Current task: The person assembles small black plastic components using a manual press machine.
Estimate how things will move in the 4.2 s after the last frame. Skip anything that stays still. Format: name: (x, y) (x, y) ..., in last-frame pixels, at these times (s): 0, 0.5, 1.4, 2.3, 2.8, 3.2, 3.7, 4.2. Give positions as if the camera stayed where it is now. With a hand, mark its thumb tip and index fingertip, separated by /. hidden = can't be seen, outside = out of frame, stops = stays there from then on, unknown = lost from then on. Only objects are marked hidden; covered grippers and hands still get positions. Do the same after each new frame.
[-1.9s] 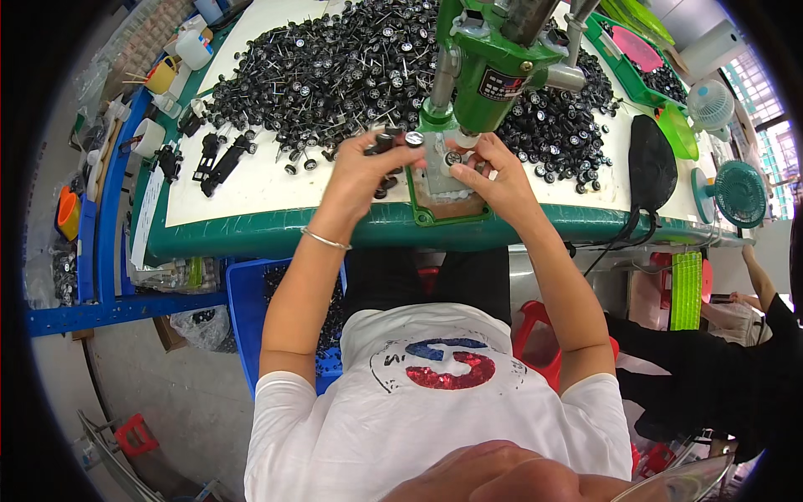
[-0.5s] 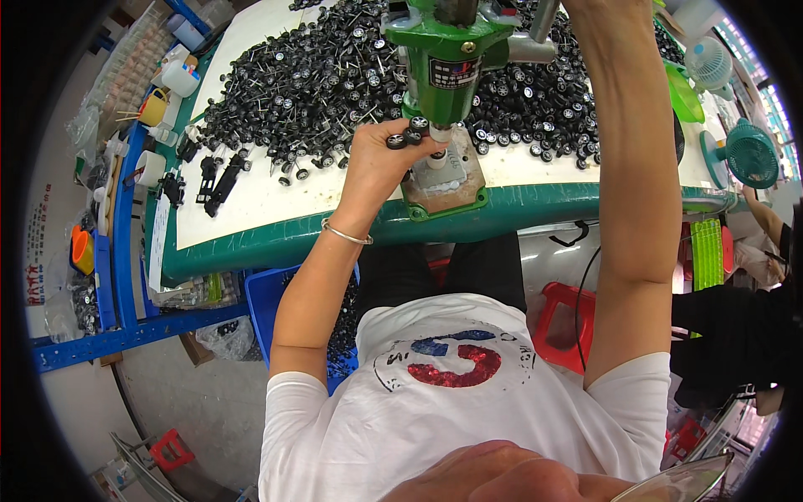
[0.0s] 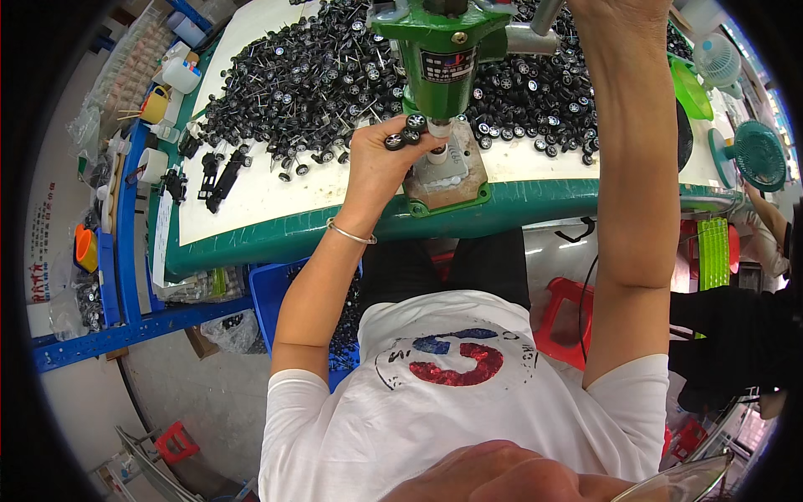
metal press lever: hidden (557, 11) outside outside outside outside outside outside
metal axle with black wheel: hidden hidden hidden hidden (357, 146) (412, 128) (439, 127) (437, 134)
small black wheel: hidden hidden hidden (503, 135) (456, 140) (434, 145) stops
left hand: (441, 141)/(437, 127) (440, 143)/(435, 130) (430, 143)/(424, 142) (360, 160)/(345, 175) (358, 158)/(355, 153) (410, 139)/(411, 129) (444, 137)/(444, 131) (441, 139)/(441, 132)

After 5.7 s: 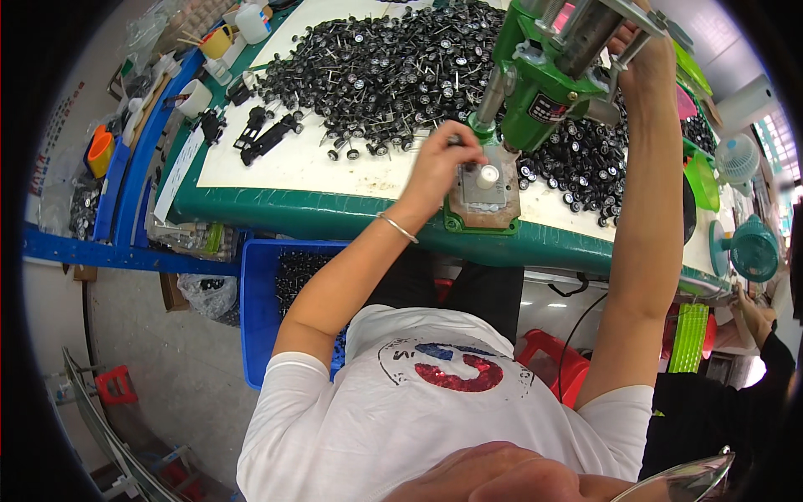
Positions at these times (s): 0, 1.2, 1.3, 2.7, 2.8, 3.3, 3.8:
metal press lever: (617, 63) (607, 75) (607, 75) (624, 90) (629, 93) (635, 110) (623, 64)
metal axle with black wheel: hidden (470, 146) (472, 147) (492, 163) (493, 165) (493, 164) (410, 153)
small black wheel: hidden (509, 171) (505, 170) (488, 178) (488, 178) hidden hidden
left hand: (473, 151)/(471, 146) (467, 158)/(468, 152) (469, 158)/(470, 153) (492, 170)/(494, 164) (493, 170)/(494, 164) (493, 170)/(496, 151) (419, 124)/(421, 120)
right hand: (657, 4)/(637, 7) (517, 169)/(512, 161) (512, 169)/(507, 161) (690, 5)/(685, 24) unknown

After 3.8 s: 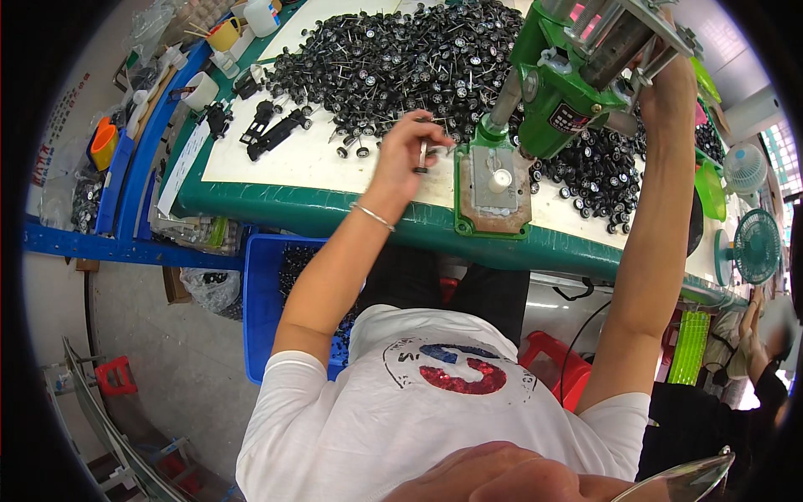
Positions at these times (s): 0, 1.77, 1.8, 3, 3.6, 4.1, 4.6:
metal press lever: (642, 73) (636, 91) (636, 91) (636, 91) (636, 91) (645, 102) (653, 110)
metal axle with black wheel: hidden (481, 154) (482, 154) (496, 151) (509, 165) stops
small black wheel: hidden (530, 196) (528, 192) (503, 177) stops
left hand: (432, 123)/(435, 119) (482, 163)/(480, 157) (483, 163)/(481, 158) (494, 163)/(489, 156) (517, 172)/(513, 163) (512, 172)/(511, 164) (509, 174)/(508, 166)
right hand: (661, 24)/(642, 17) (519, 207)/(525, 188) (518, 203)/(524, 184) (502, 170)/(499, 166) (617, 116)/(600, 103) unknown

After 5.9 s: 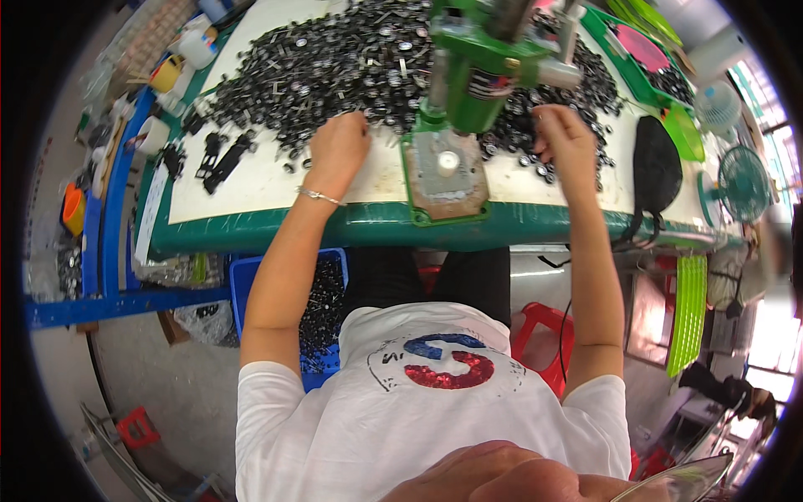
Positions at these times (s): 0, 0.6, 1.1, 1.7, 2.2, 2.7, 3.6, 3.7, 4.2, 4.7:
metal press lever: (570, 33) (570, 33) (570, 33) (570, 33) (570, 33) (570, 33) (570, 33) (570, 33) (587, 55) (604, 69)
small black wheel: hidden (493, 158) (454, 162) stops
metal axle with black wheel: hidden hidden hidden (395, 151) (395, 151) (407, 147) (457, 147) (454, 147) stops
left hand: (363, 135)/(361, 132) (372, 155)/(372, 146) (394, 153)/(384, 150) (392, 138)/(384, 152) (345, 206)/(337, 201) (382, 167)/(401, 153) (459, 156)/(454, 152) stops
right hand: (542, 115)/(535, 112) (494, 158)/(498, 149) (460, 173)/(454, 153) (458, 170)/(456, 147) (484, 185)/(478, 161) (493, 174)/(486, 156) (579, 48)/(562, 38) (588, 15)/(567, 10) unknown

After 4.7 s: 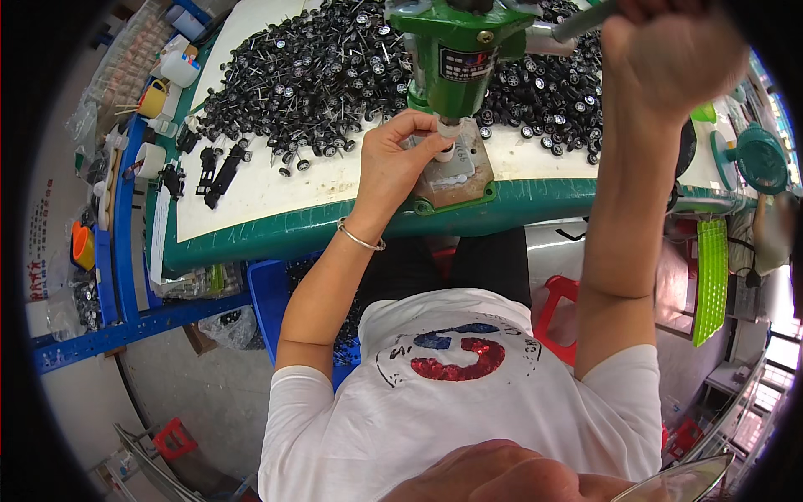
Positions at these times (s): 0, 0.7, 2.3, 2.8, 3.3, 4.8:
metal press lever: (587, 20) outside outside outside (571, 9) outside
small black wheel: (445, 148) (432, 135) hidden hidden hidden hidden
metal axle with black wheel: (445, 134) (417, 112) hidden hidden hidden hidden
bunch of black wheeled axles: hidden hidden (409, 142) (413, 134) (416, 137) (350, 145)
left hand: (449, 140)/(446, 132) (409, 120)/(410, 104) (444, 142)/(443, 131) (451, 134)/(449, 128) (451, 141)/(450, 132) (375, 145)/(371, 136)

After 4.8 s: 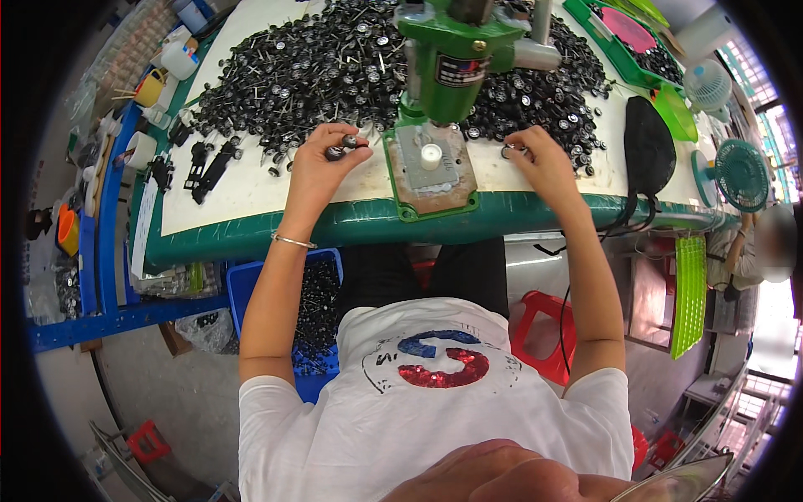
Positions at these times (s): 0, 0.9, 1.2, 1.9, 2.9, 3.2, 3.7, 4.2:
metal press lever: (542, 20) (542, 20) (542, 20) (553, 23) (545, 42) (546, 20) stops
bunch of black wheeled axles: (343, 147) (384, 133) (394, 136) (411, 132) (426, 141) (424, 138) (341, 141) (342, 139)
small black wheel: (508, 152) (434, 151) (437, 154) (437, 154) hidden hidden hidden hidden
left hand: (366, 148)/(364, 139) (407, 141)/(408, 132) (426, 145)/(425, 136) (441, 143)/(435, 135) (452, 148)/(450, 132) (449, 143)/(446, 128) (332, 146)/(342, 133) (359, 141)/(356, 129)
right hand: (514, 150)/(514, 142) (441, 160)/(449, 134) (511, 114)/(509, 93) unknown

